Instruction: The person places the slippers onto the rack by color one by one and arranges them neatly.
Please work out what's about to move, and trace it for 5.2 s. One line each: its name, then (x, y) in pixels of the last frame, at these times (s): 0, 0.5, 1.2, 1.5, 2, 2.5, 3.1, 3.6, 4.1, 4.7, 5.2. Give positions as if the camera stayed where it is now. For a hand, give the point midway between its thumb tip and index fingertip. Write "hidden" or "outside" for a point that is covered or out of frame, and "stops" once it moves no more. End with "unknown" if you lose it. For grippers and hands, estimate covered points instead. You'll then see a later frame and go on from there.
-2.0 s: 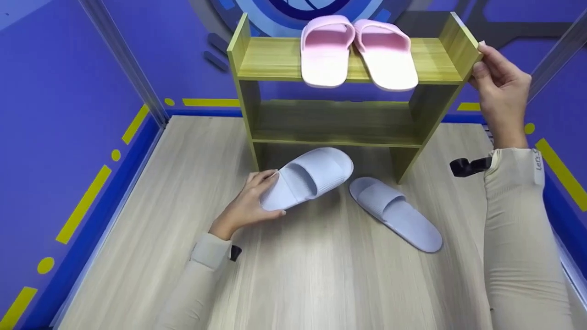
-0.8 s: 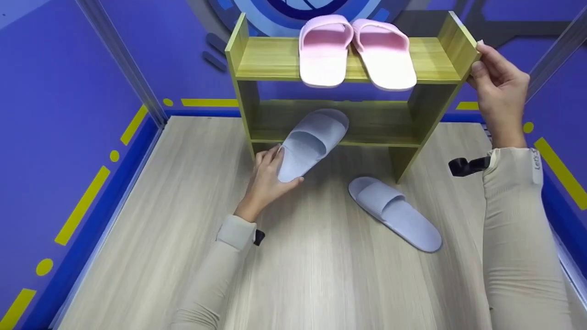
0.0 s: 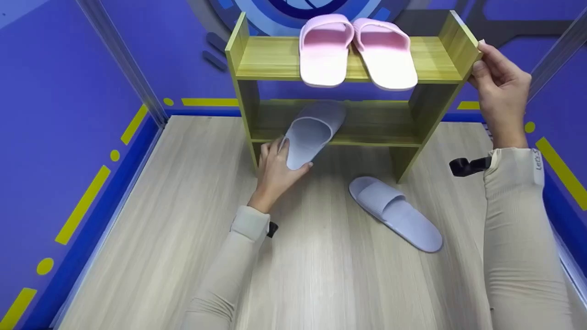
light blue slipper: (314, 134) (312, 133) (312, 130) (312, 128) (313, 128) (316, 124) stops
left hand: (302, 154) (302, 152) (305, 152) (309, 148) (309, 149) (316, 145) (320, 143) (317, 141) (303, 137) (288, 128) (272, 118)
right hand: (477, 59) (476, 59) (477, 60) (477, 60) (477, 59) (477, 59) (477, 60) (477, 59) (477, 58) (478, 58) (481, 73)

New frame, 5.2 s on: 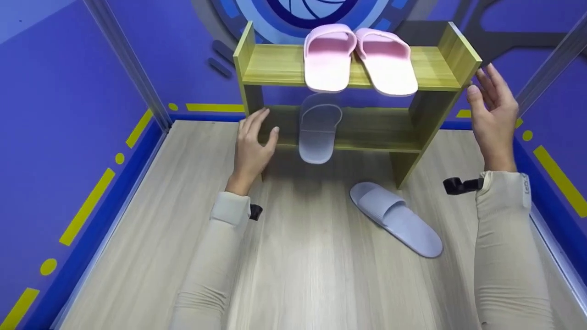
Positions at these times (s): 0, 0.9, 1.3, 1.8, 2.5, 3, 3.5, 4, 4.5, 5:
light blue slipper: (396, 218) (396, 218) (396, 218) (396, 218) (396, 218) (396, 218) (395, 218) (395, 212) (392, 204) (394, 189)
left hand: (277, 123) (242, 76) (239, 63) (243, 62) unknown
right hand: (479, 81) (427, 173) (415, 197) (406, 214) (408, 226) (415, 234) (417, 232) (418, 230) (418, 224) (422, 213)

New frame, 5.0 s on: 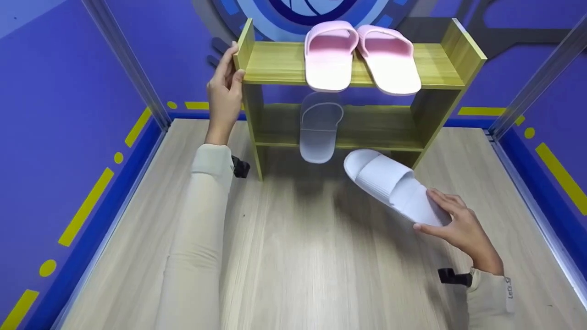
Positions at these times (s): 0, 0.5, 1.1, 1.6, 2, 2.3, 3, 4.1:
light blue slipper: (396, 189) (395, 165) (388, 143) (378, 133) (372, 127) (369, 126) (364, 125) (360, 123)
right hand: (424, 212) (419, 193) (403, 171) (387, 157) (378, 152) (373, 151) (367, 149) (359, 146)

